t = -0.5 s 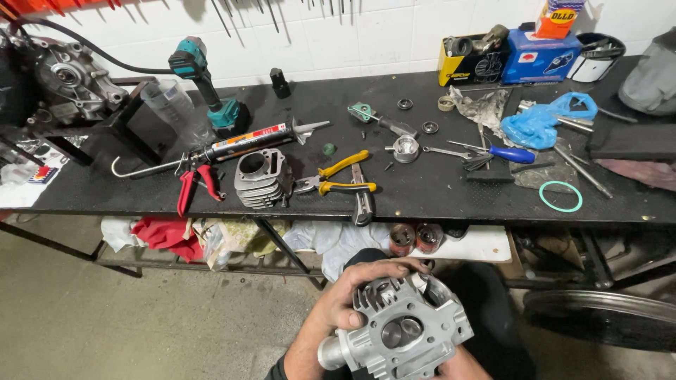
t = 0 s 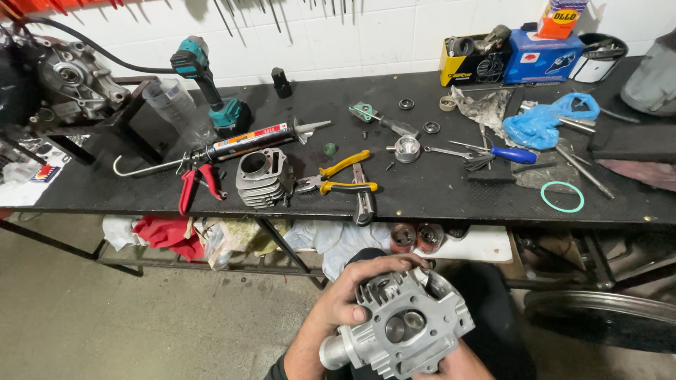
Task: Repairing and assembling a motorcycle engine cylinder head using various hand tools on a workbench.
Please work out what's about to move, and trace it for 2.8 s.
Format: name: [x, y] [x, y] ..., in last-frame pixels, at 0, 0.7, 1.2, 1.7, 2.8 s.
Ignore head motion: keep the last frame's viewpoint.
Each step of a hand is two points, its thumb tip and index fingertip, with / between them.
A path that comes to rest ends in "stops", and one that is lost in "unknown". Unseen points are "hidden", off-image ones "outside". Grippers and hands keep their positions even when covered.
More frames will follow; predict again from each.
silver cylinder head: [404, 324] [404, 317] [413, 321] [417, 314] [445, 179]
teal-handled pliers: hidden [438, 369] [437, 376] [432, 374] [486, 244]
left hand: [358, 316]/[406, 269] [362, 304]/[403, 261] [375, 312]/[409, 261] [381, 298]/[406, 252] [445, 135]/[434, 151]
right hand: outside/[413, 335] [428, 377]/[416, 331] [437, 375]/[424, 337] [436, 373]/[429, 351] [464, 236]/[464, 237]

